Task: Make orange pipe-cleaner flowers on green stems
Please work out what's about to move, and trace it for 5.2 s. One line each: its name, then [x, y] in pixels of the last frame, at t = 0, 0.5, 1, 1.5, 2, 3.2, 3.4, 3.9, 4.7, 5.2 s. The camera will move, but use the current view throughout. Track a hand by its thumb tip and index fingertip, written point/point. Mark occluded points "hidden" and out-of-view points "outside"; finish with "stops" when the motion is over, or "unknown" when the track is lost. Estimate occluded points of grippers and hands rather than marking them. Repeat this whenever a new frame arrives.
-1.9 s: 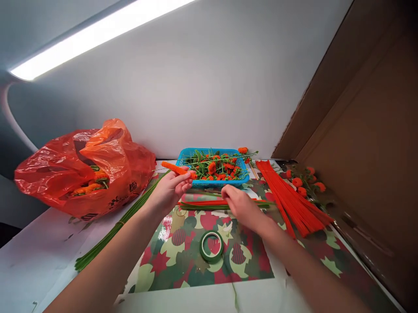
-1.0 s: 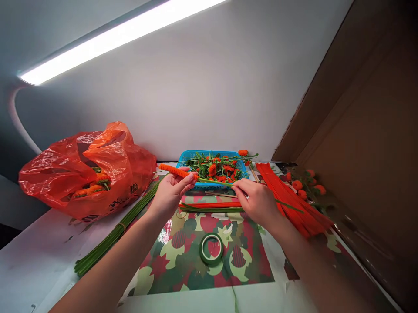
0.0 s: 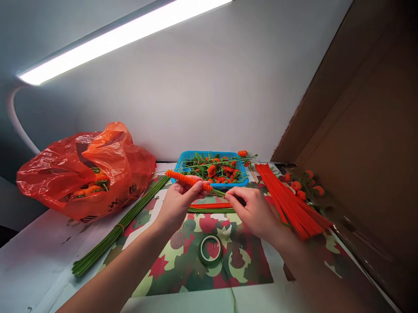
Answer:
orange coiled pipe cleaner: [189, 180] [200, 189] [190, 182] [197, 189] [188, 184] [206, 217] [205, 217] [204, 205] [206, 200] [208, 202]
green pipe-cleaner stem: [226, 196] [229, 204] [224, 196] [225, 202] [220, 189] [221, 214] [224, 211] [222, 207] [227, 213] [228, 213]
left hand: [204, 181]/[201, 181] [219, 195]/[216, 195] [208, 185]/[206, 187] [219, 196]/[216, 198] [202, 182]/[194, 177] [223, 198]/[222, 200] [220, 196]/[218, 199] [219, 196]/[215, 200] [221, 198]/[217, 194] [221, 199]/[220, 196]
right hand: [228, 195]/[226, 204] [224, 202]/[222, 214] [232, 198]/[234, 211] [226, 204]/[227, 219] [253, 185]/[247, 174] [227, 196]/[219, 196] [229, 191]/[224, 191] [232, 190]/[223, 179] [238, 191]/[222, 188] [238, 193]/[223, 194]

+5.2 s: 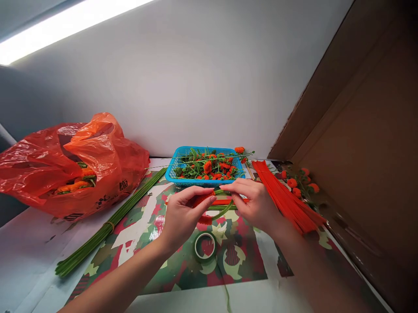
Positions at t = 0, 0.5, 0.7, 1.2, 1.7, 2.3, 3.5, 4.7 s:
orange coiled pipe cleaner: [202, 200] [207, 183] [210, 184] [212, 187] [207, 177] [210, 184] [210, 186] [210, 190]
green pipe-cleaner stem: [223, 211] [224, 201] [221, 201] [218, 200] [216, 199] [217, 204] [216, 204] [213, 207]
left hand: [216, 197]/[215, 193] [206, 186]/[206, 182] [209, 190]/[209, 185] [206, 191]/[211, 187] [203, 184]/[202, 175] [208, 190]/[209, 184] [208, 190]/[208, 186] [210, 195]/[211, 191]
right hand: [233, 191]/[218, 191] [234, 185]/[228, 185] [234, 185]/[229, 188] [238, 186]/[226, 190] [233, 186]/[228, 188] [234, 186]/[228, 190] [235, 188]/[227, 192] [234, 195]/[231, 197]

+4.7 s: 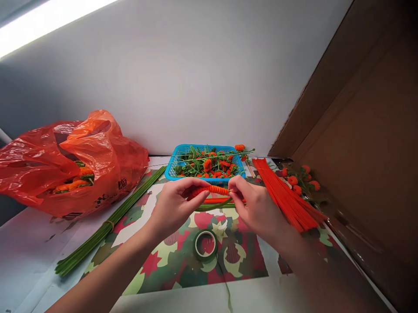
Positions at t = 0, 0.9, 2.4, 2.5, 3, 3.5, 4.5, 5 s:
orange coiled pipe cleaner: [210, 189] [205, 185] [208, 188] [209, 188] [209, 194] [208, 184] [205, 194] [203, 200]
green pipe-cleaner stem: [214, 205] [208, 214] [208, 216] [207, 217] [208, 223] [219, 208] [218, 210] [217, 216]
left hand: [210, 193]/[211, 189] [209, 189]/[207, 186] [206, 185]/[205, 187] [208, 187]/[209, 188] [209, 192]/[208, 194] [208, 186]/[208, 175] [206, 187]/[219, 182] [207, 191]/[221, 185]
right hand: [235, 193]/[231, 195] [228, 198]/[231, 196] [223, 211]/[227, 195] [224, 211]/[227, 195] [227, 200]/[230, 192] [224, 185]/[232, 176] [229, 186]/[221, 186] [226, 189]/[217, 187]

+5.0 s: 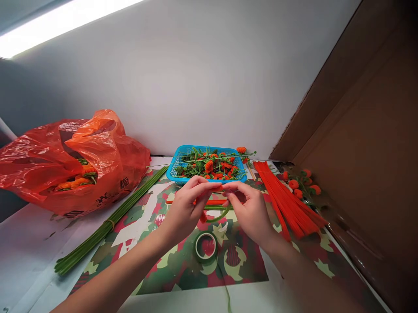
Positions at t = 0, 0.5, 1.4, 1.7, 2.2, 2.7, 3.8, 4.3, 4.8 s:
orange coiled pipe cleaner: [204, 202] [209, 186] [217, 192] [218, 193] [227, 188] [232, 190] [228, 190] [236, 191] [223, 209]
green pipe-cleaner stem: [219, 217] [223, 210] [235, 214] [237, 213] [247, 198] [219, 213] [225, 228] [210, 234] [236, 245]
left hand: [209, 192]/[223, 187] [214, 190]/[215, 182] [217, 194]/[218, 198] [216, 194]/[217, 201] [211, 199]/[202, 209] [200, 239]/[195, 242] [222, 202]/[220, 214] [222, 215]/[212, 228] [222, 202]/[225, 210]
right hand: [228, 191]/[219, 188] [230, 183]/[228, 181] [234, 178]/[236, 175] [233, 178]/[232, 181] [241, 174]/[240, 175] [239, 175]/[237, 176] [239, 175]/[234, 177] [244, 172]/[242, 173] [222, 188]/[218, 191]

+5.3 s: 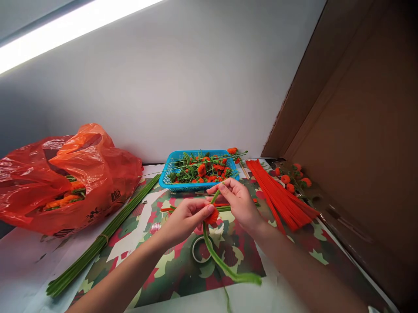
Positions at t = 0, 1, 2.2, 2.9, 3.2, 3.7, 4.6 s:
orange coiled pipe cleaner: [212, 215] [211, 209] [221, 198] [212, 198] [209, 203] [209, 213] [205, 208]
green pipe-cleaner stem: [215, 255] [222, 241] [198, 237] [208, 237] [181, 242] [172, 251] [170, 256]
left hand: [216, 205]/[213, 223] [213, 202]/[221, 208] [216, 217]/[217, 231] [213, 201]/[215, 206] [206, 201]/[205, 213] [213, 211]/[207, 225] [212, 210]/[204, 223]
right hand: [217, 183]/[216, 190] [210, 195]/[208, 197] [227, 174]/[226, 180] [219, 186]/[219, 186] [215, 197]/[211, 197] [219, 212]/[211, 218] [218, 210]/[207, 211]

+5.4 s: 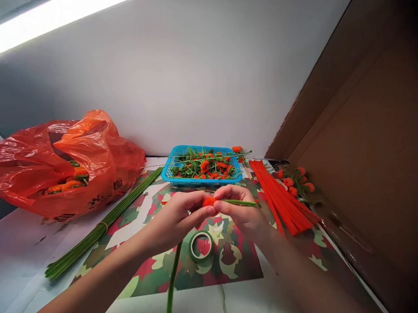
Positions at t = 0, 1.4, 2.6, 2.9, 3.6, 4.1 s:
orange coiled pipe cleaner: [210, 203] [212, 194] [212, 230] [214, 231] [217, 238] [210, 235]
green pipe-cleaner stem: [179, 247] [221, 235] [233, 243] [237, 246] [238, 253] [228, 254]
left hand: [215, 206]/[208, 220] [210, 187]/[214, 192] [207, 232]/[205, 222] [211, 237]/[210, 228] [211, 240]/[211, 242] [206, 231]/[206, 230]
right hand: [214, 205]/[216, 200] [220, 195]/[213, 192] [209, 244]/[213, 223] [214, 239]/[215, 226] [210, 245]/[216, 234] [210, 246]/[214, 230]

